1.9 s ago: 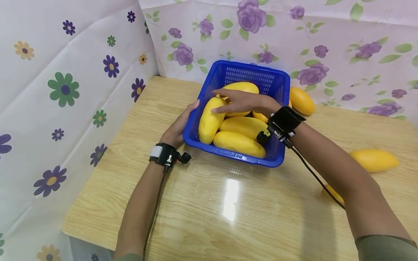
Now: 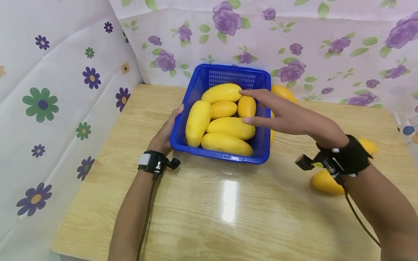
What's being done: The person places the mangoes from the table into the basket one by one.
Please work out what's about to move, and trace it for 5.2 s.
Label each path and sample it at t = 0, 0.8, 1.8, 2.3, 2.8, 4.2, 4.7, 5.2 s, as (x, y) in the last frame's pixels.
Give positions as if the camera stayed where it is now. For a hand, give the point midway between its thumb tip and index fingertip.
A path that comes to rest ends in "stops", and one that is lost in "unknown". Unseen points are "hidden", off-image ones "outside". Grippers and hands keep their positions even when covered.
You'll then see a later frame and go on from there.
orange-yellow mango: (330, 182) (330, 182) (330, 182) (333, 178) (331, 174) (267, 112) (245, 105) (236, 110)
right hand: (241, 107) (314, 134) (320, 178) (319, 175) (317, 170) (256, 112) (236, 107) (228, 111)

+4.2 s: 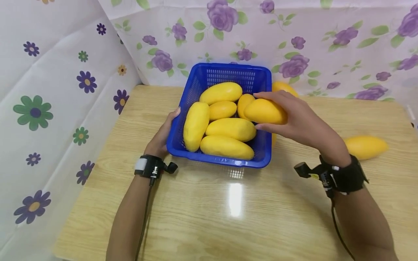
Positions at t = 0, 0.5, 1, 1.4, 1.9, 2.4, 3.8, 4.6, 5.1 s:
orange-yellow mango: (265, 112) (243, 105) (234, 110) (234, 110) (234, 110) (235, 110) (239, 109) stops
right hand: (253, 112) (233, 106) (226, 111) (226, 111) (225, 111) (226, 111) (273, 86) (283, 81) (278, 88)

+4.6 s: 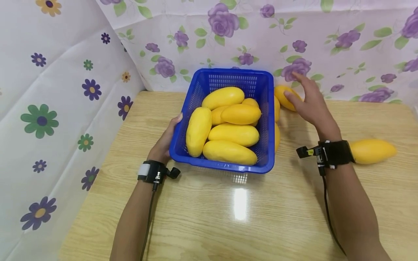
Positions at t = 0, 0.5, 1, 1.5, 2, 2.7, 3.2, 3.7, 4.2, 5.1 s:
orange-yellow mango: (287, 97) (286, 96) (284, 95) (286, 98) (288, 98) (287, 100) (288, 101) (298, 92) (292, 84) (249, 111)
right hand: (285, 85) (280, 92) (279, 92) (281, 95) (282, 95) (281, 99) (280, 101) (290, 91) (282, 83) (242, 112)

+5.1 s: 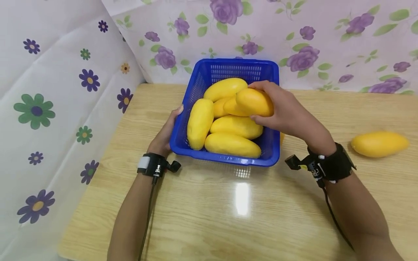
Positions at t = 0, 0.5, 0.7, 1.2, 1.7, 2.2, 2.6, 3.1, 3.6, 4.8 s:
orange-yellow mango: (254, 102) (250, 116) (248, 119) (241, 128) (242, 127) (243, 127) (243, 127) stops
right hand: (246, 103) (242, 116) (242, 121) (234, 129) (235, 127) (239, 125) (242, 126) (254, 118) (296, 108) (346, 126)

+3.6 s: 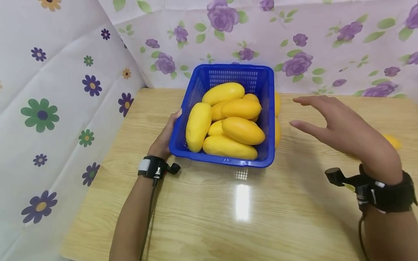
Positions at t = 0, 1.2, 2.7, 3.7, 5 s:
long golden yellow mango: (391, 143) (391, 143) (365, 138) (377, 139) (332, 121)
right hand: (289, 112) (337, 129) (348, 132) (365, 134) (324, 114)

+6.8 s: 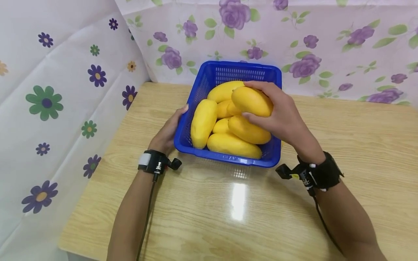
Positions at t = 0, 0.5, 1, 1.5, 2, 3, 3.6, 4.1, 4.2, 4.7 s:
long golden yellow mango: (251, 102) (219, 116) (212, 123) (213, 122) (211, 125) (215, 125) stops
right hand: (241, 101) (209, 113) (204, 119) (204, 118) (200, 120) (201, 120) (214, 107) (244, 88) (250, 85) (275, 79)

